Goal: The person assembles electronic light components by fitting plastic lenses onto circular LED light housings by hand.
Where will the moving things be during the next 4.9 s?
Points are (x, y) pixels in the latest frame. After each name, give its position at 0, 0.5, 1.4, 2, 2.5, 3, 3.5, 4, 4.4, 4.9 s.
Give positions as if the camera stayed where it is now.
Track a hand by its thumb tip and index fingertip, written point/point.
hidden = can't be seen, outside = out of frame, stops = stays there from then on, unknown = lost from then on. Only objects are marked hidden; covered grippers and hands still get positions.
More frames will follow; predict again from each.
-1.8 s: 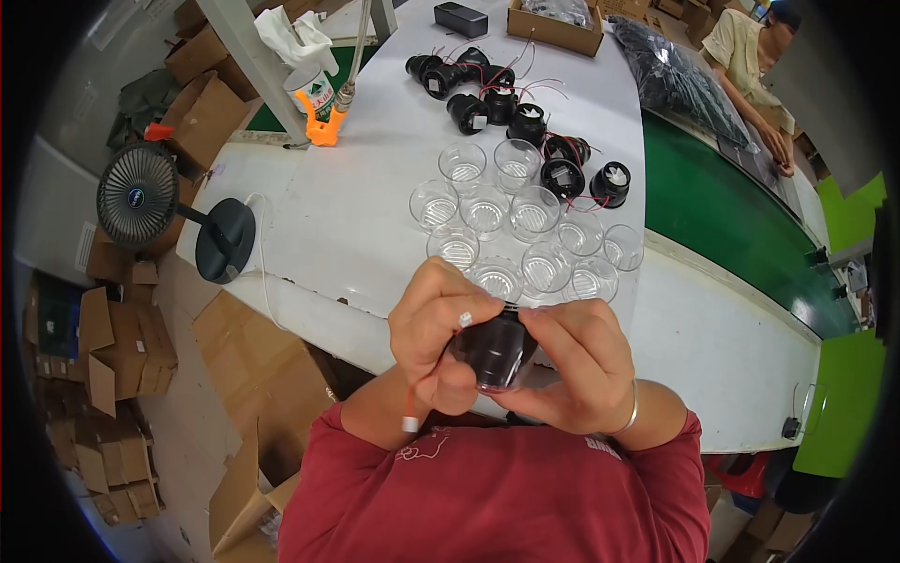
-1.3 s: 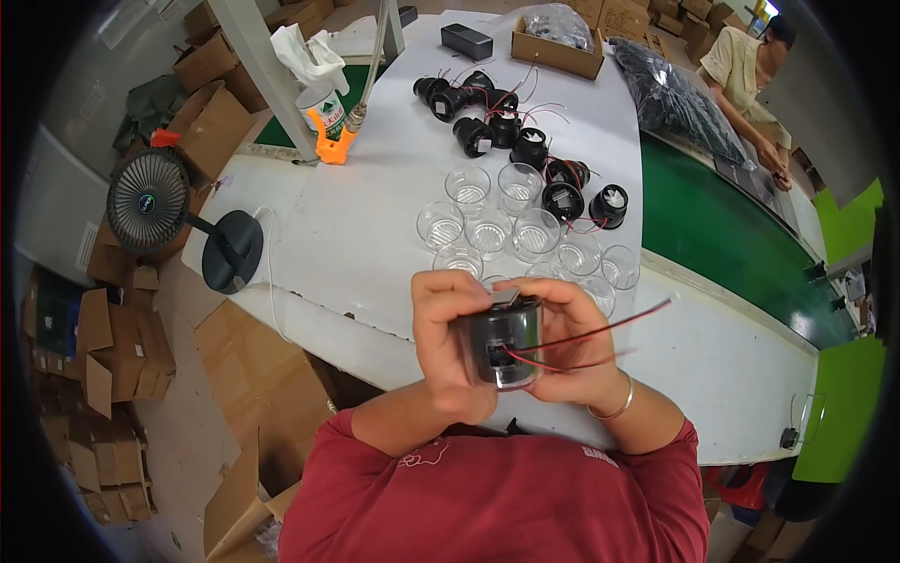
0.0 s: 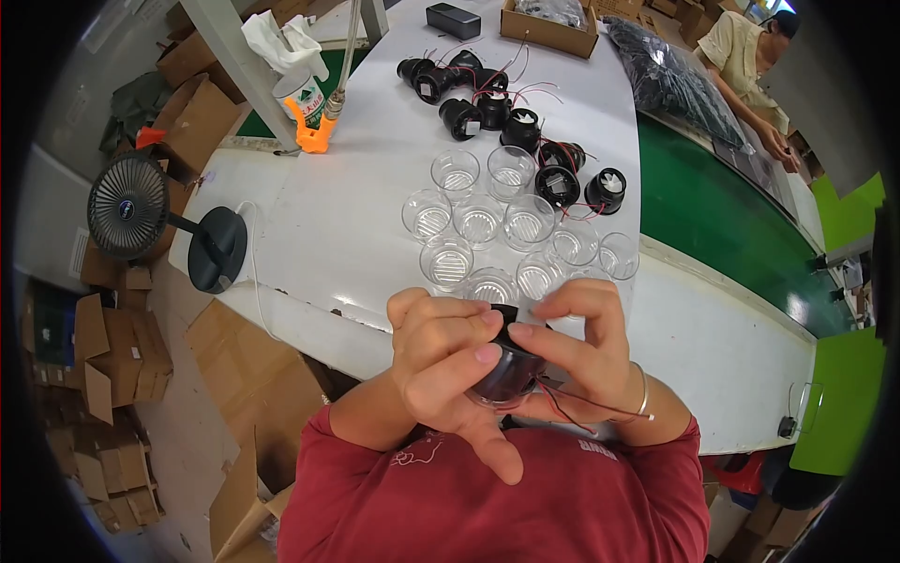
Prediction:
black LED housing with wires: (506, 359) (514, 349) (518, 322) (698, 177) (734, 195) stops
clear plastic lens cup: (502, 388) (506, 374) (509, 354) (693, 184) (729, 201) stops
black LED housing with wires: (413, 72) (413, 72) (413, 72) (410, 66) (429, 88) (406, 142) (380, 135) (482, 385) (455, 435) (523, 388)
black LED housing with wires: (492, 82) (492, 82) (492, 82) (492, 82) (501, 115) (486, 136) stops
black LED housing with wires: (460, 118) (460, 118) (460, 118) (460, 118) (448, 147) (419, 210) stops
black LED housing with wires: (432, 84) (432, 84) (432, 84) (448, 114) (455, 129) (421, 171) stops
black LED housing with wires: (464, 68) (464, 68) (464, 68) (464, 62) (478, 96) (442, 131) stops
left hand: (517, 488)/(490, 341) (500, 430)/(508, 309) (468, 385)/(503, 284) (491, 68)/(467, 49) (494, 109)/(479, 89) (428, 150)/(428, 100) (397, 157)/(384, 115) (456, 411)/(449, 379) (437, 442)/(369, 451) (366, 351)/(299, 247)
right hand: (504, 402)/(510, 330) (516, 385)/(533, 320) (524, 385)/(558, 248) (678, 183)/(705, 169) (587, 142)/(573, 131) (618, 172)/(601, 162) (669, 245)/(663, 214) (474, 398)/(464, 320) (449, 455)/(434, 418) (484, 386)/(479, 379)

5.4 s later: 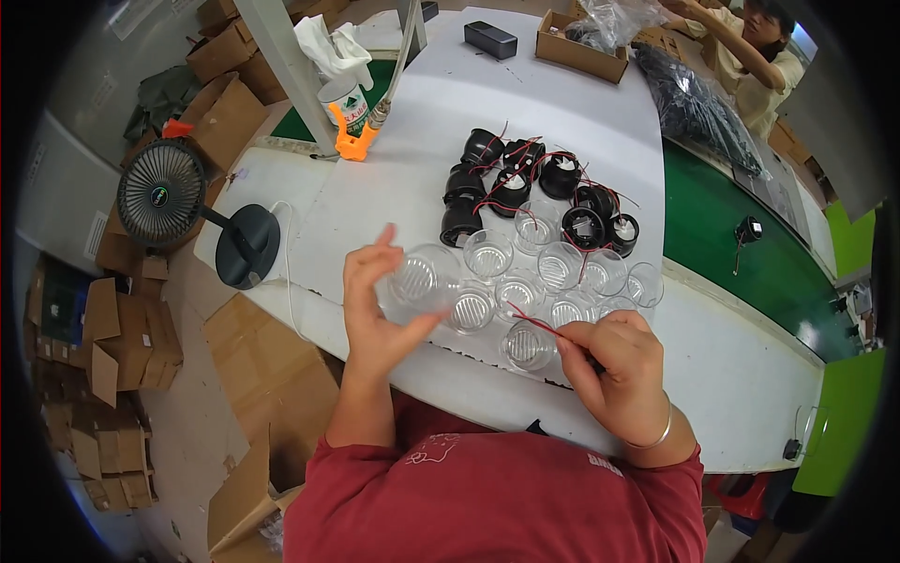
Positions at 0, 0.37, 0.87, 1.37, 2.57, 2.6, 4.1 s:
black LED housing with wires: (596, 360) (597, 372) (587, 375) (593, 376) (548, 380) (547, 382) (553, 346)
clear plastic lens cup: (422, 280) (501, 345) (518, 360) (509, 367) (523, 380) (522, 382) (542, 366)
left hand: (449, 311)/(407, 257) (529, 406)/(478, 298) (508, 343)/(529, 291) (416, 353)/(482, 329) (484, 443)/(519, 329) (483, 447)/(519, 332) (562, 414)/(546, 305)
right hand: (563, 345)/(563, 335) (556, 363)/(558, 355) (542, 365)/(546, 358) (587, 409)/(549, 317) (575, 389)/(534, 308) (572, 389)/(533, 310) (540, 382)/(574, 309)

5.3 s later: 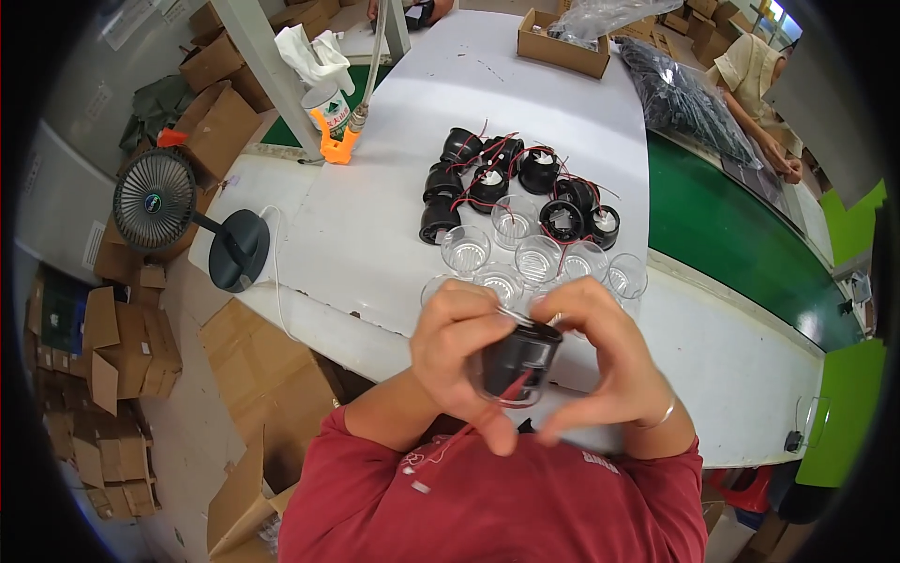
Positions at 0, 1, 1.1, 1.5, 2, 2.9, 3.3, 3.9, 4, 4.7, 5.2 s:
black LED housing with wires: (519, 358) (709, 206) (711, 206) (727, 225) stops
clear plastic lens cup: (512, 384) (706, 214) (708, 212) (722, 230) stops
black LED housing with wires: (502, 153) (502, 153) (502, 153) (504, 151) hidden hidden (564, 369) (551, 382) (541, 381) (540, 346) (555, 338)
clear plastic lens cup: (439, 293) (439, 293) (439, 293) (439, 293) (439, 293) (440, 297) (486, 365) (500, 348) (499, 348) (473, 341) (500, 335)
left hand: (516, 460)/(510, 321) (661, 509)/(649, 495) (670, 516)/(668, 498) (519, 148)/(489, 130) (549, 123)/(528, 131) (450, 320)/(409, 272) (462, 330)/(495, 271) (511, 388)/(516, 302) (507, 367)/(525, 316) (357, 344)/(443, 249) (484, 345)/(482, 321)
right hand: (531, 415)/(536, 310) (691, 212)/(720, 205) (692, 209)/(724, 204) (702, 205)/(738, 183) (618, 196)/(655, 139) (568, 313)/(564, 299) (540, 356)/(531, 353) (525, 364)/(518, 363) (519, 371)/(510, 369) (508, 385)/(526, 303) (524, 367)/(537, 301)

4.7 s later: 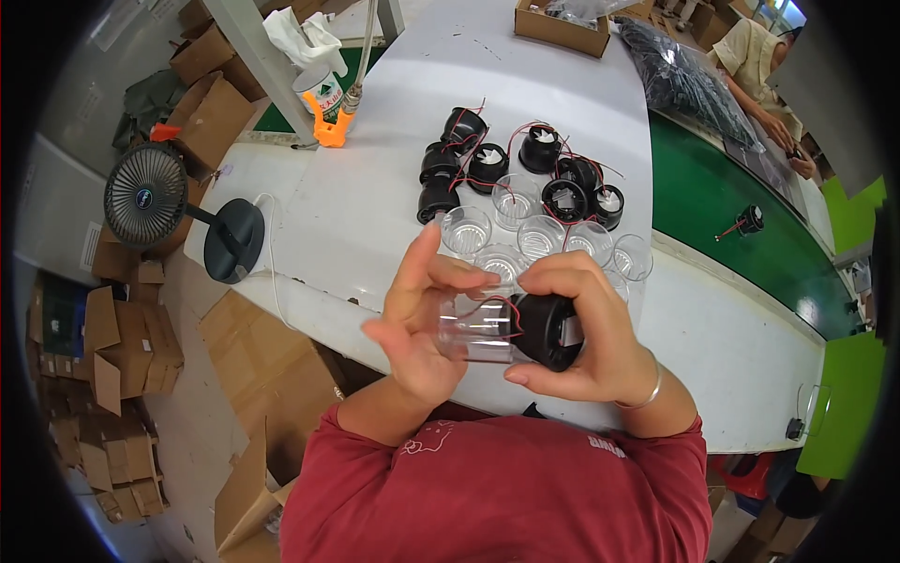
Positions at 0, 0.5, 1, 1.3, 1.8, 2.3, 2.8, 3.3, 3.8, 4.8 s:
black LED housing with wires: (546, 331) (556, 323) (559, 308) (552, 313) (544, 307) (500, 342) (524, 273) (529, 303) (525, 311) (692, 169)
clear plastic lens cup: (475, 327) (501, 319) (504, 312) (499, 322) (491, 316) (486, 350) (514, 310) (523, 334) (516, 343) (687, 176)
left hand: (354, 333)/(442, 230) (487, 330)/(485, 305) (465, 350)/(451, 302) (488, 335)/(510, 320) (472, 381)/(478, 270) (481, 430)/(502, 304) (506, 308)/(493, 244) (548, 360)/(486, 266) (514, 340)/(489, 274) (454, 188)/(448, 166)
right hand: (512, 371)/(531, 286) (529, 352)/(542, 284) (536, 342)/(549, 270) (539, 344)/(544, 272) (529, 350)/(530, 268) (540, 348)/(499, 277) (558, 350)/(560, 213) (535, 344)/(552, 263) (515, 371)/(538, 288) (678, 178)/(709, 165)

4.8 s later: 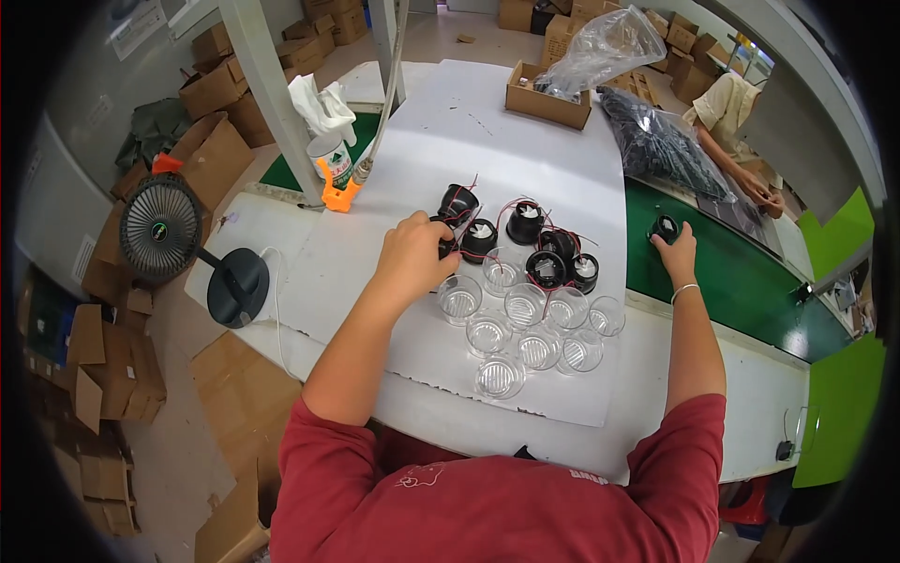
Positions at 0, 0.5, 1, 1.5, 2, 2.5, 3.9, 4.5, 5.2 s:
black LED housing with wires: (665, 229) (700, 254) stops
clear plastic lens cup: (661, 236) (697, 259) stops
black LED housing with wires: (431, 258) (430, 253) (481, 427) (535, 404) (590, 346) (567, 377) (517, 354) (526, 380) (526, 387)
clear plastic lens cup: (458, 297) (458, 297) (458, 297) (458, 297) (449, 302) (475, 334) (465, 365) (502, 383) (509, 390)
left hand: (450, 256)/(444, 236) (406, 240)/(404, 244) (438, 383)/(447, 376) (451, 382)/(460, 377) (447, 335)/(427, 280) (497, 372)/(463, 314) (381, 370)/(428, 318) (442, 417)/(499, 345) (484, 460)/(512, 362)
right hand: (654, 238)/(683, 223) (632, 258)/(653, 233) (463, 414)/(431, 359) (504, 398)/(500, 396) (572, 330)/(574, 327) (550, 345)/(548, 345) (492, 432)/(522, 324) (534, 399)/(517, 320) (540, 406)/(501, 332)

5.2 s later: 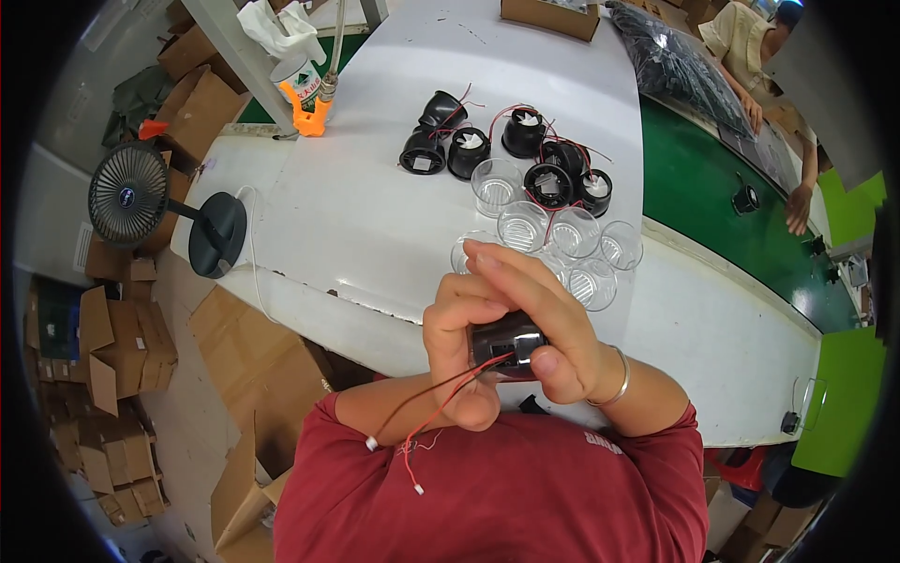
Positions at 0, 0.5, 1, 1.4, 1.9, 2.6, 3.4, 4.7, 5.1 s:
black LED housing with wires: (509, 345) (526, 275) (507, 285) (511, 308) (557, 286) (693, 182) (713, 196) stops
clear plastic lens cup: (487, 348) (521, 313) (509, 318) (510, 339) (554, 316) (688, 189) (709, 202) stops
black LED housing with wires: (422, 152) (422, 152) (422, 152) (422, 152) (422, 152) (416, 143) (561, 315) hidden (555, 329)
clear plastic lens cup: (500, 312) (500, 312) (500, 312) (500, 312) (500, 312) (500, 312) hidden (488, 313) (479, 325)
left hand: (460, 430)/(498, 303) (470, 268)/(506, 236) (428, 246)/(502, 230) (472, 262)/(522, 237) (558, 327)/(537, 222) (442, 144)/(438, 132) (510, 262)/(510, 261) (487, 348)/(462, 298) (494, 362)/(466, 305)
right hand: (534, 362)/(485, 263) (583, 361)/(564, 201) (531, 331)/(546, 254) (517, 363)/(539, 290) (534, 354)/(566, 234) (680, 185)/(710, 168) (570, 344)/(564, 245) (553, 326)/(567, 332) (533, 338)/(534, 334)

